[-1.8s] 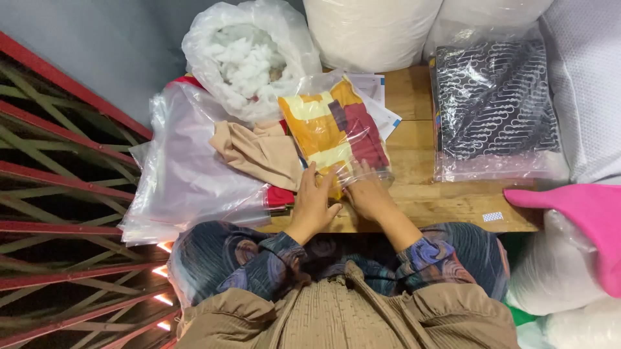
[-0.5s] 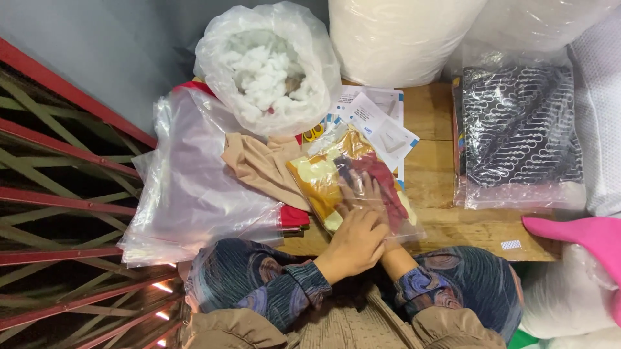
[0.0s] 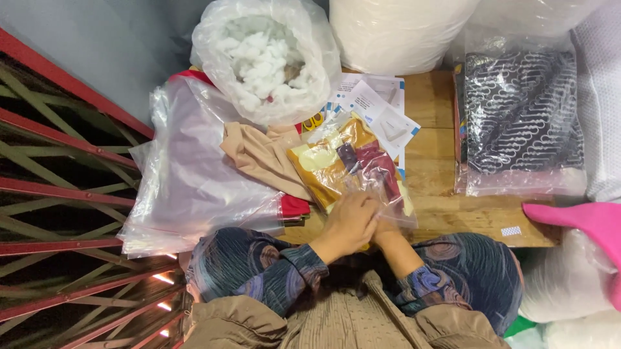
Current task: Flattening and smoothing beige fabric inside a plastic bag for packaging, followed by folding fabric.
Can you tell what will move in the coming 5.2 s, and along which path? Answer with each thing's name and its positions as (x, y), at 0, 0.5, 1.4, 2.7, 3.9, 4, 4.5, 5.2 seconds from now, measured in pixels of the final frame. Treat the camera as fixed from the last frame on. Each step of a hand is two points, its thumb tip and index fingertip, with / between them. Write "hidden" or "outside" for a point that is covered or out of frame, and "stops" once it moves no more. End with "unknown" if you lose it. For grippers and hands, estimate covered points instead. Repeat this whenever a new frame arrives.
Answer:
yellow and maroon patterned fabric in a clear plastic bag: (349, 174) (363, 200) (423, 255) (331, 168) (365, 167) (365, 167) (368, 175) (372, 163)
left hand: (378, 216)/(373, 212) (384, 251)/(380, 237) (401, 200)/(403, 203) (349, 224)/(352, 205) (334, 157)/(337, 158) (336, 163)/(337, 158) (345, 186)/(345, 172) (343, 176)/(334, 159)
right hand: (348, 210)/(346, 191) (378, 268)/(378, 243) (465, 247)/(480, 230) (408, 205)/(409, 207) (408, 167)/(413, 139) (403, 172)/(407, 153) (404, 172)/(402, 157) (400, 160)/(408, 146)

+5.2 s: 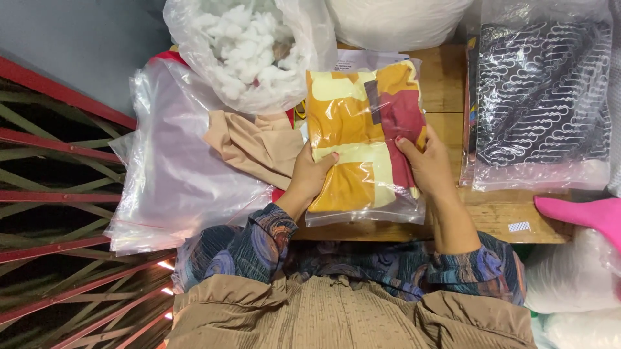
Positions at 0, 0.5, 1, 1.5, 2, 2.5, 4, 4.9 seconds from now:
yellow and maroon patterned fabric in a clear plastic bag: (366, 143) (360, 150) (359, 150) (352, 155) (348, 154) (348, 155) (352, 141) (355, 138)
left hand: (334, 157)/(325, 138) (341, 165)/(330, 141) (347, 168)/(321, 137) (359, 179)/(355, 149) (351, 147)/(344, 122) (351, 145)/(343, 121) (347, 232)/(356, 184) (386, 208)/(377, 205)
right hand: (396, 141)/(406, 124) (384, 150)/(397, 123) (389, 154)/(408, 131) (364, 161)/(366, 134) (355, 141)/(358, 115) (362, 140)/(361, 118) (374, 206)/(371, 200) (379, 200)/(379, 195)

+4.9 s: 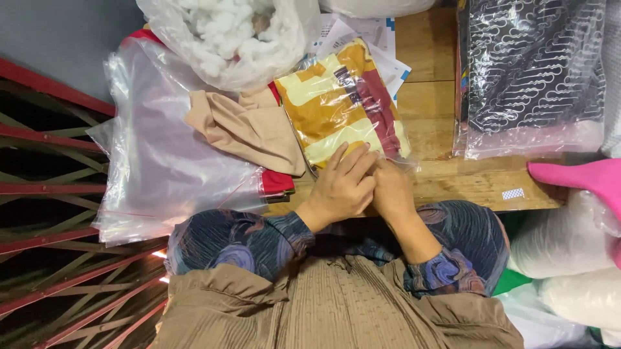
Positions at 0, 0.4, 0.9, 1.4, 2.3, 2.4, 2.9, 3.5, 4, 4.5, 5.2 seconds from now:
yellow and maroon patterned fabric in a clear plastic bag: (342, 111) (337, 108) (329, 110) (336, 113) (333, 121) (336, 118) (339, 119) (336, 112) (345, 129) (351, 139) (343, 120)
left hand: (376, 181)/(367, 179) (339, 159)/(343, 148) (350, 161)/(349, 154) (328, 145)/(328, 137) (354, 171)/(355, 163) (360, 170)/(359, 162) (365, 177)/(375, 165) (367, 185)/(376, 164) (358, 185)/(373, 174) (361, 200)/(357, 182) (321, 121)/(319, 104)
right hand: (370, 176)/(370, 170) (382, 168)/(374, 139) (367, 152)/(362, 143) (381, 163)/(381, 160) (356, 173)/(361, 159) (359, 168)/(362, 148) (340, 139)/(347, 113) (320, 108)/(330, 83) (343, 124)/(336, 105) (336, 127)/(342, 106) (327, 115)/(339, 95)

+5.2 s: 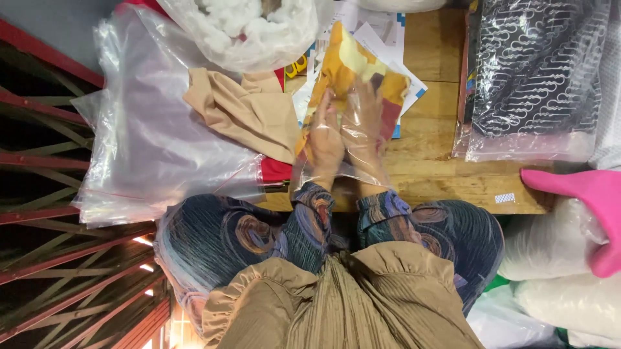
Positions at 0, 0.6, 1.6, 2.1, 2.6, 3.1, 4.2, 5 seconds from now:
yellow and maroon patterned fabric in a clear plastic bag: (351, 107) (347, 105) (348, 115) (350, 117) (340, 120) (371, 112) (357, 106) (358, 94)
left hand: (331, 105)/(329, 87) (331, 102)/(316, 85) (352, 116)/(347, 96) (357, 155)/(344, 129) (324, 114)/(316, 106) (366, 153)/(358, 128) (324, 126)/(298, 94) (315, 98)/(294, 70)
right hand: (335, 101)/(348, 81) (339, 107)/(355, 83) (341, 121)/(349, 97) (335, 131)/(337, 108) (335, 173)/(347, 141) (365, 109)/(388, 83) (335, 179)/(333, 166) (404, 93)/(406, 92)

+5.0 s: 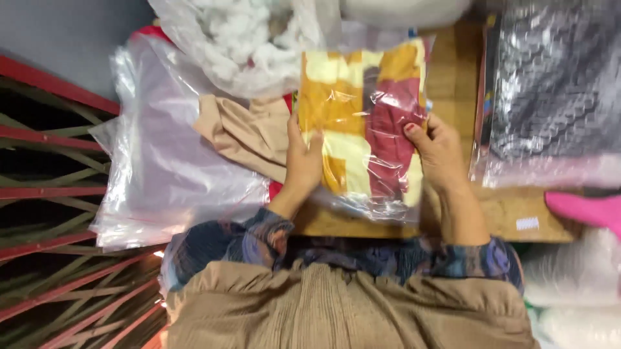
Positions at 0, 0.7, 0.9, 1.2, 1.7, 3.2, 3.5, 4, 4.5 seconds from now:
yellow and maroon patterned fabric in a clear plastic bag: (363, 128) (341, 126) (351, 139) (346, 143) (344, 151) (353, 129) (353, 128) (352, 126) (357, 125)
left hand: (320, 133)/(300, 106) (343, 163)/(325, 130) (352, 157)/(330, 131) (341, 115)/(324, 85) (336, 125)/(316, 98) (332, 159)/(330, 161) (331, 150)/(322, 146) (350, 180)/(353, 163) (361, 176)/(363, 174)
right hand: (409, 126)/(411, 125) (356, 156)/(363, 124) (378, 150)/(384, 138) (349, 116)/(353, 89) (349, 124)/(353, 97) (347, 200)/(342, 196) (359, 193)/(353, 189) (359, 204)/(364, 168) (379, 172)/(381, 155)

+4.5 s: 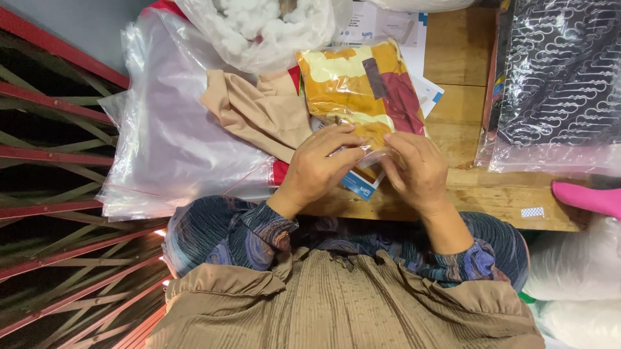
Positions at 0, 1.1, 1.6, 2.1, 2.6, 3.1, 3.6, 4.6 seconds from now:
yellow and maroon patterned fabric in a clear plastic bag: (362, 102) (361, 101) (364, 101) (360, 100) (353, 119) (380, 111) (327, 91) (359, 71)
left hand: (363, 154)/(365, 151) (367, 160)/(363, 154) (367, 161)/(360, 152) (361, 163)/(351, 160) (340, 189)/(351, 152) (353, 139)/(305, 108) (326, 143)/(285, 102) (277, 135)/(295, 102)
right hand: (382, 152)/(385, 134) (372, 157)/(374, 158) (372, 158)/(373, 154) (370, 159)/(374, 140) (389, 152)/(413, 115) (420, 140)/(434, 102) (414, 136)/(415, 125) (456, 106)/(473, 95)

